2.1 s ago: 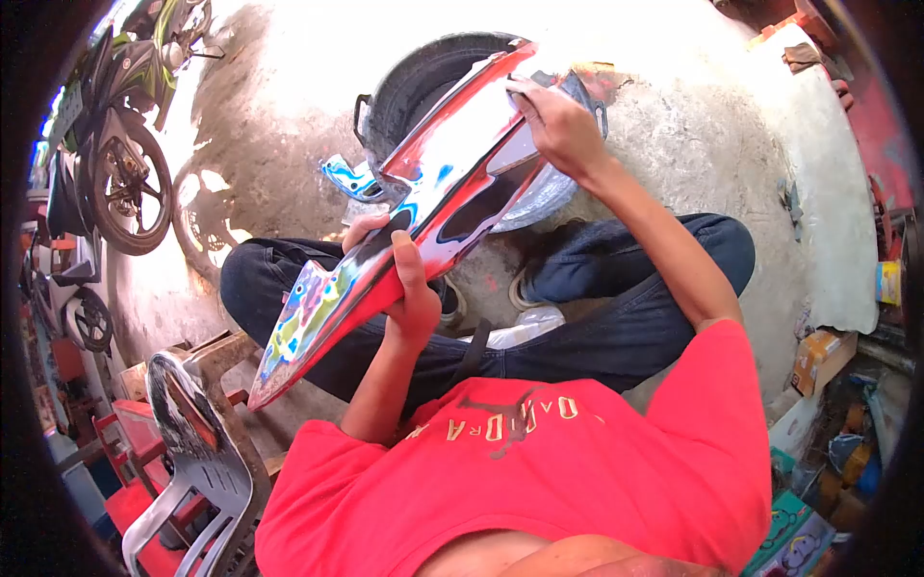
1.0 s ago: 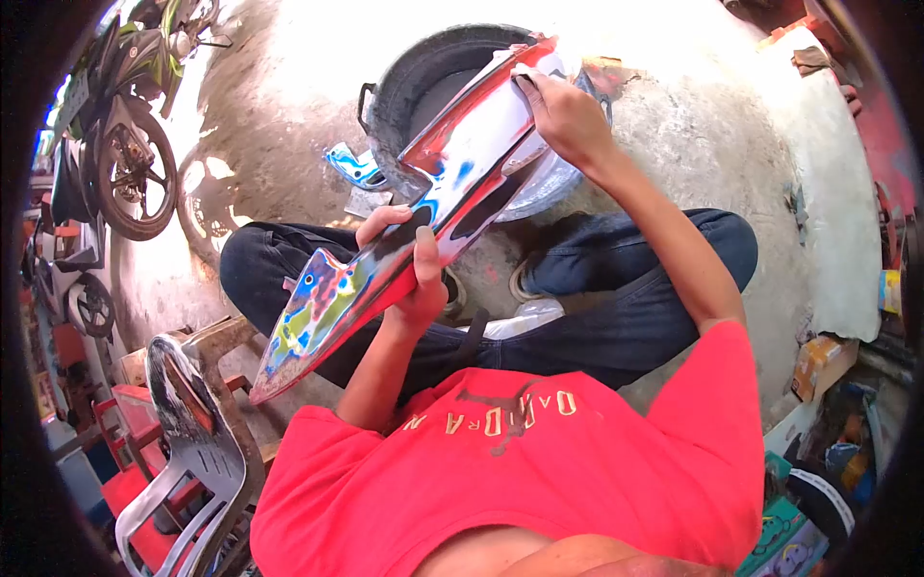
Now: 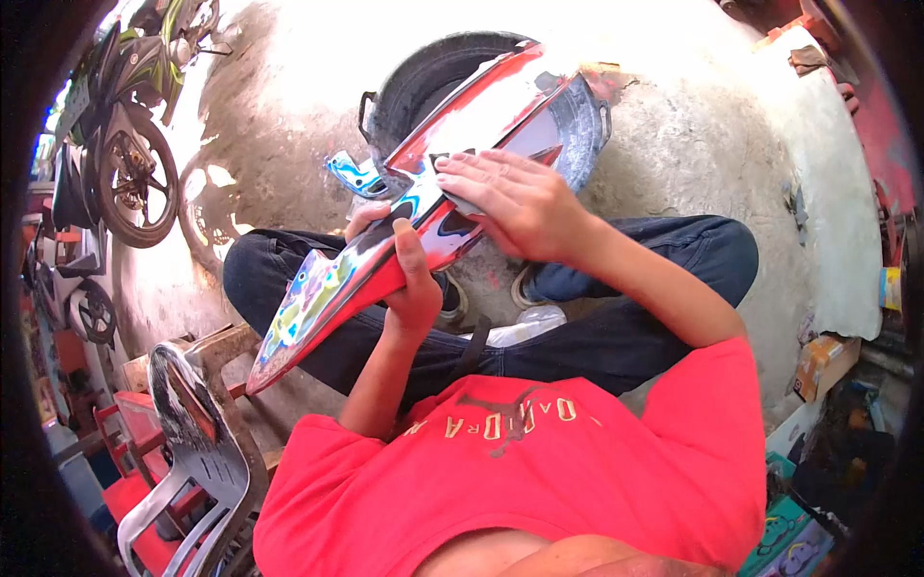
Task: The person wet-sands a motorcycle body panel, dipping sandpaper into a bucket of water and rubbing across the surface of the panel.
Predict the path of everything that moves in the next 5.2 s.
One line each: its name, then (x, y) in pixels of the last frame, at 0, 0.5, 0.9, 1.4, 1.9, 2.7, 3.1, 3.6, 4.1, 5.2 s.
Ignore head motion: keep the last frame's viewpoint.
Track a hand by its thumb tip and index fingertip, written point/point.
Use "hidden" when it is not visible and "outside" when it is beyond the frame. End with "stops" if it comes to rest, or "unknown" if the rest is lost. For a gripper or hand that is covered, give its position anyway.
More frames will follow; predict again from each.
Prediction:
red and white multicolored motorcycle body panel: (424, 199) (433, 202) (426, 192) (420, 193) (415, 196) (411, 192) (399, 188) (388, 185) (404, 196) (416, 204)
small dark piece of sandpaper: (450, 167) (504, 109) (528, 94) (528, 103) (432, 184) (562, 135) (569, 126) (579, 116) (448, 127) (434, 146)
left hand: (400, 226)/(384, 205) (417, 233)/(394, 211) (401, 221)/(382, 204) (392, 220)/(380, 200) (407, 222)/(388, 202) (383, 218)/(373, 197) (372, 213)/(353, 198) (357, 211)/(341, 201) (377, 220)/(362, 207) (405, 234)/(376, 219)
right hand: (483, 183)/(461, 161) (512, 140)/(499, 116) (525, 118)/(513, 98) (535, 128)/(525, 104) (477, 191)/(445, 164) (567, 127)/(568, 127) (511, 167)/(516, 164) (569, 112)/(578, 117) (489, 147)/(461, 118) (471, 160)/(441, 133)

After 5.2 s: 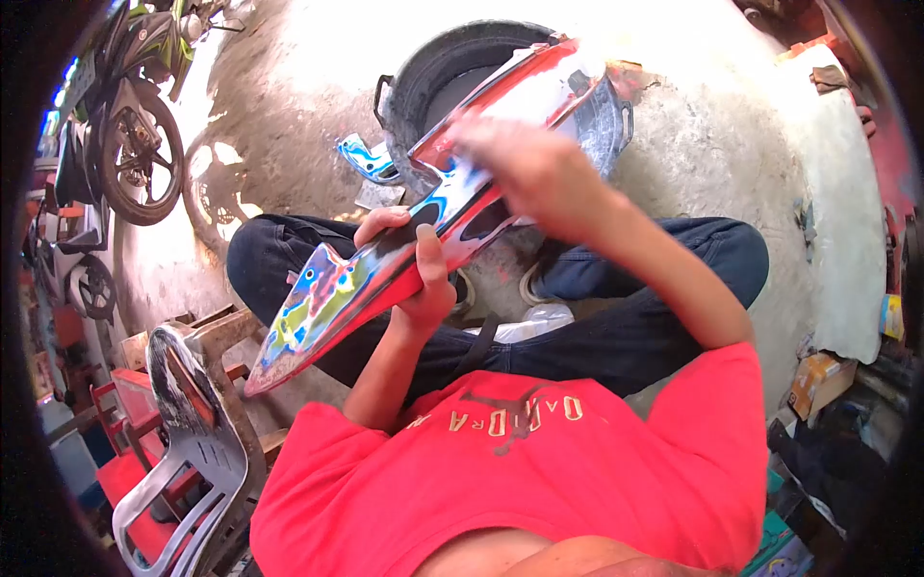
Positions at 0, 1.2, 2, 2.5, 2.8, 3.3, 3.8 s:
red and white multicolored motorcycle body panel: (439, 202) (434, 201) (431, 195) stops
small dark piece of sandpaper: (461, 141) (542, 96) (470, 160) (528, 103) (496, 132) (558, 87) (482, 135)
left hand: (426, 234)/(395, 215) (409, 229)/(385, 210) (402, 224)/(380, 206) (393, 221)/(383, 198) (397, 224)/(375, 196) (402, 225)/(379, 199) (399, 227)/(380, 202)
right hand: (498, 159)/(469, 128) (555, 131)/(530, 103) (521, 177)/(488, 147) (550, 137)/(528, 111) (540, 157)/(513, 127) (560, 126)/(539, 96) (521, 165)/(497, 132)

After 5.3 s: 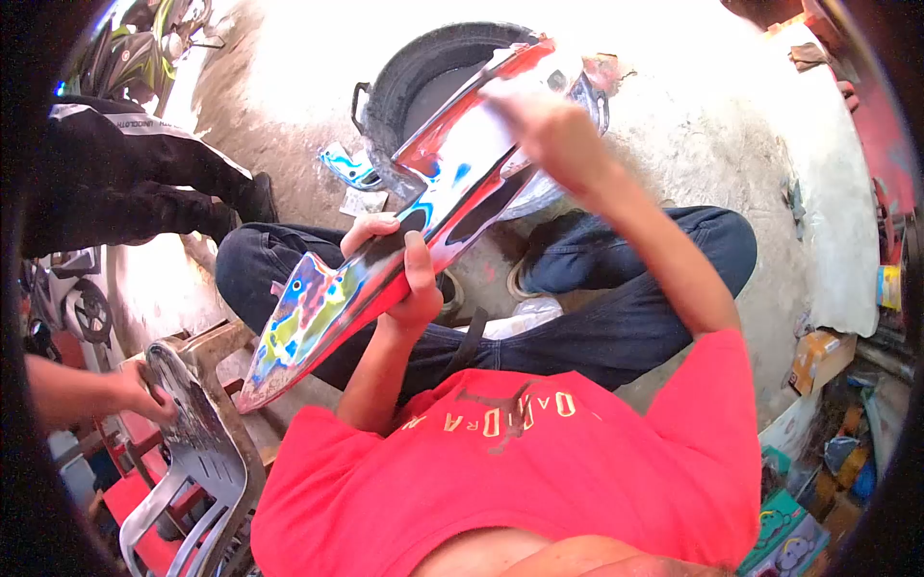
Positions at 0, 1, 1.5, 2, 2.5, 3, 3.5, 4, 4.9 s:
small dark piece of sandpaper: (492, 101) (492, 96) (480, 105) (431, 172) (500, 86) (482, 114) (423, 148) (503, 76) (423, 147)
right hand: (509, 131)/(486, 102) (507, 132)/(481, 103) (501, 132)/(483, 109) (476, 178)/(441, 149) (512, 123)/(490, 95) (509, 145)/(486, 112) (481, 175)/(447, 141) (511, 132)/(492, 99) (473, 175)/(446, 142)

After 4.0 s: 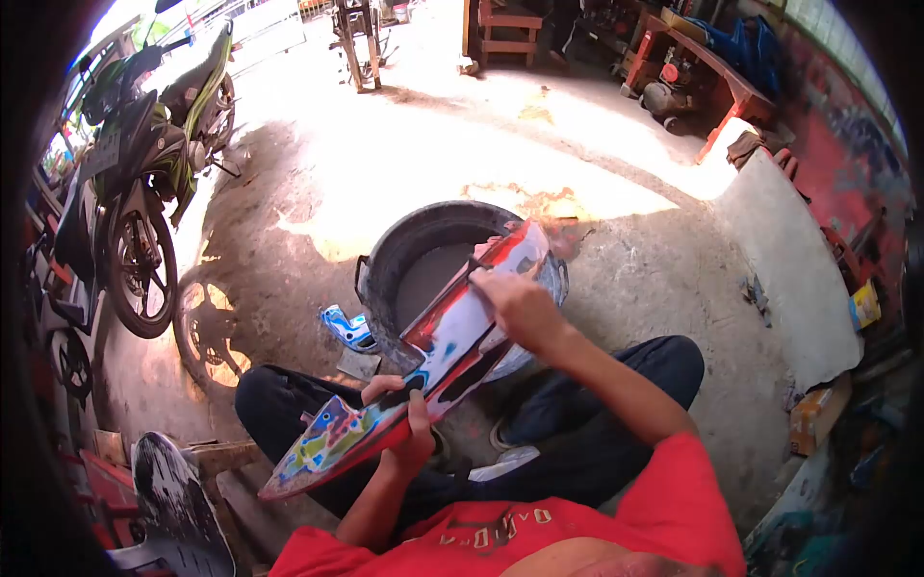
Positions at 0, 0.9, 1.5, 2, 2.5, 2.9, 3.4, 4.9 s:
red and white multicolored motorcycle body panel: (424, 369) (425, 376) (425, 373) (427, 375) (433, 376) (433, 376) (428, 361) (397, 334)
small dark piece of sandpaper: (478, 270) (423, 328) (459, 293) (430, 332) (484, 266) (486, 265) (462, 295) hidden
left hand: (418, 398)/(394, 385) (418, 397)/(396, 384) (411, 397)/(394, 383) (416, 397)/(397, 383) (420, 401)/(402, 387) (420, 400)/(401, 385) (414, 382)/(396, 368) (387, 355)/(372, 348)
right hand: (485, 313)/(470, 288) (458, 349)/(439, 325) (473, 324)/(462, 303) (469, 338)/(446, 318) (496, 295)/(482, 279) (495, 289)/(484, 274) (486, 314)/(470, 293) (472, 340)/(471, 331)

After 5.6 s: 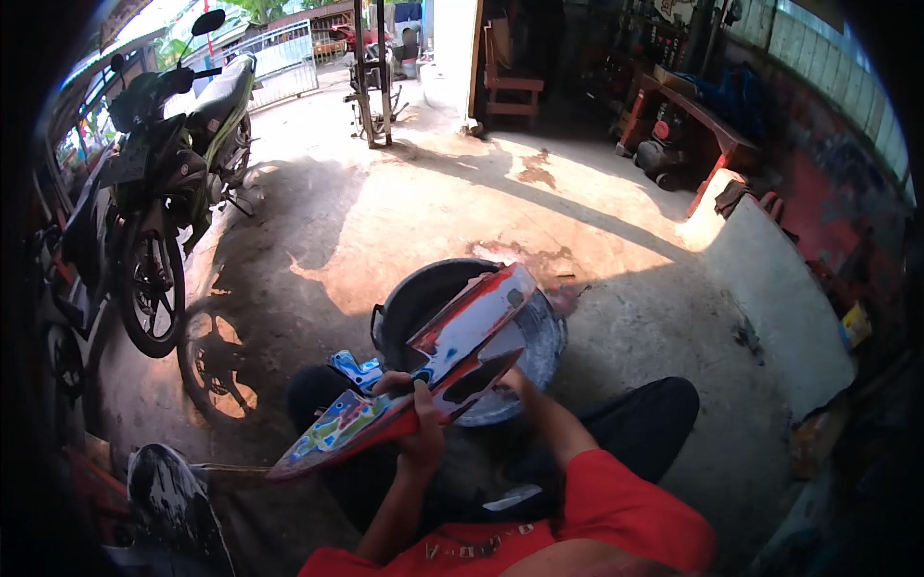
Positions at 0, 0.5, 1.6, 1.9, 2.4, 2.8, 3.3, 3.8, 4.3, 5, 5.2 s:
small dark piece of sandpaper: hidden (523, 288) (454, 307) (438, 312) (471, 296) (473, 294) (444, 314) (427, 351) (488, 290) (493, 292) (444, 322)
right hand: (489, 376)/(485, 369) (519, 293)/(521, 288) (462, 320)/(453, 308) (459, 325)/(449, 311) (473, 314)/(464, 301) (478, 312)/(468, 299) (467, 334)/(454, 318) (455, 353)/(431, 335) (488, 305)/(478, 293) (496, 305)/(486, 291) (473, 333)/(456, 314)

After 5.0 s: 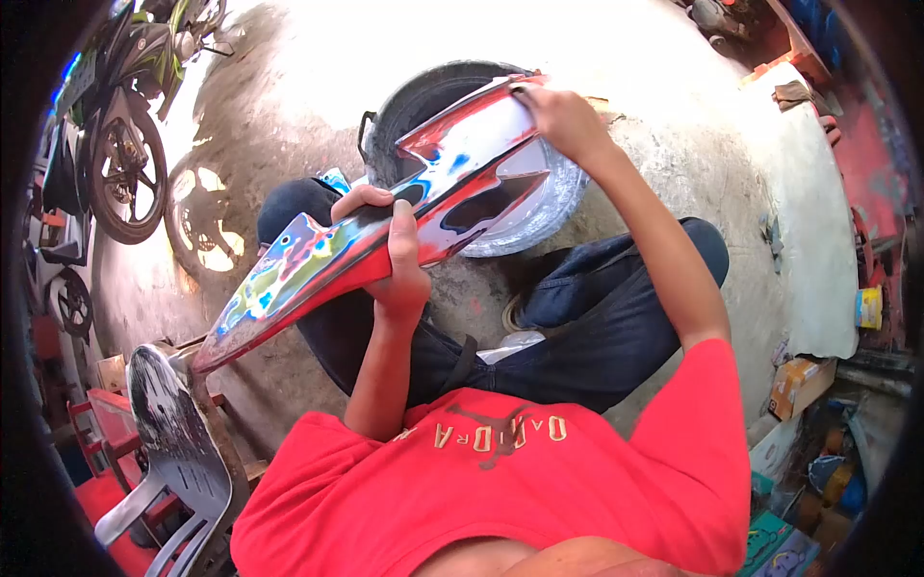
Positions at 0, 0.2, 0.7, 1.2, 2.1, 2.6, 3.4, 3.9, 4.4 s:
red and white multicolored motorcycle body panel: (414, 196) (414, 197) (414, 200) (403, 204) (411, 205) (396, 196) (397, 195) (389, 204) (393, 198)
small dark piece of sandpaper: (518, 92) (446, 124) (477, 99) (426, 156) (486, 113) (426, 171) (471, 111) (420, 152) (419, 151)
right hand: (521, 110)/(509, 91) (488, 141)/(465, 113) (498, 139)/(468, 111) (483, 169)/(441, 143) (508, 147)/(481, 115) (469, 172)/(436, 144) (494, 142)/(463, 119) (469, 164)/(437, 141) (470, 175)/(430, 151)

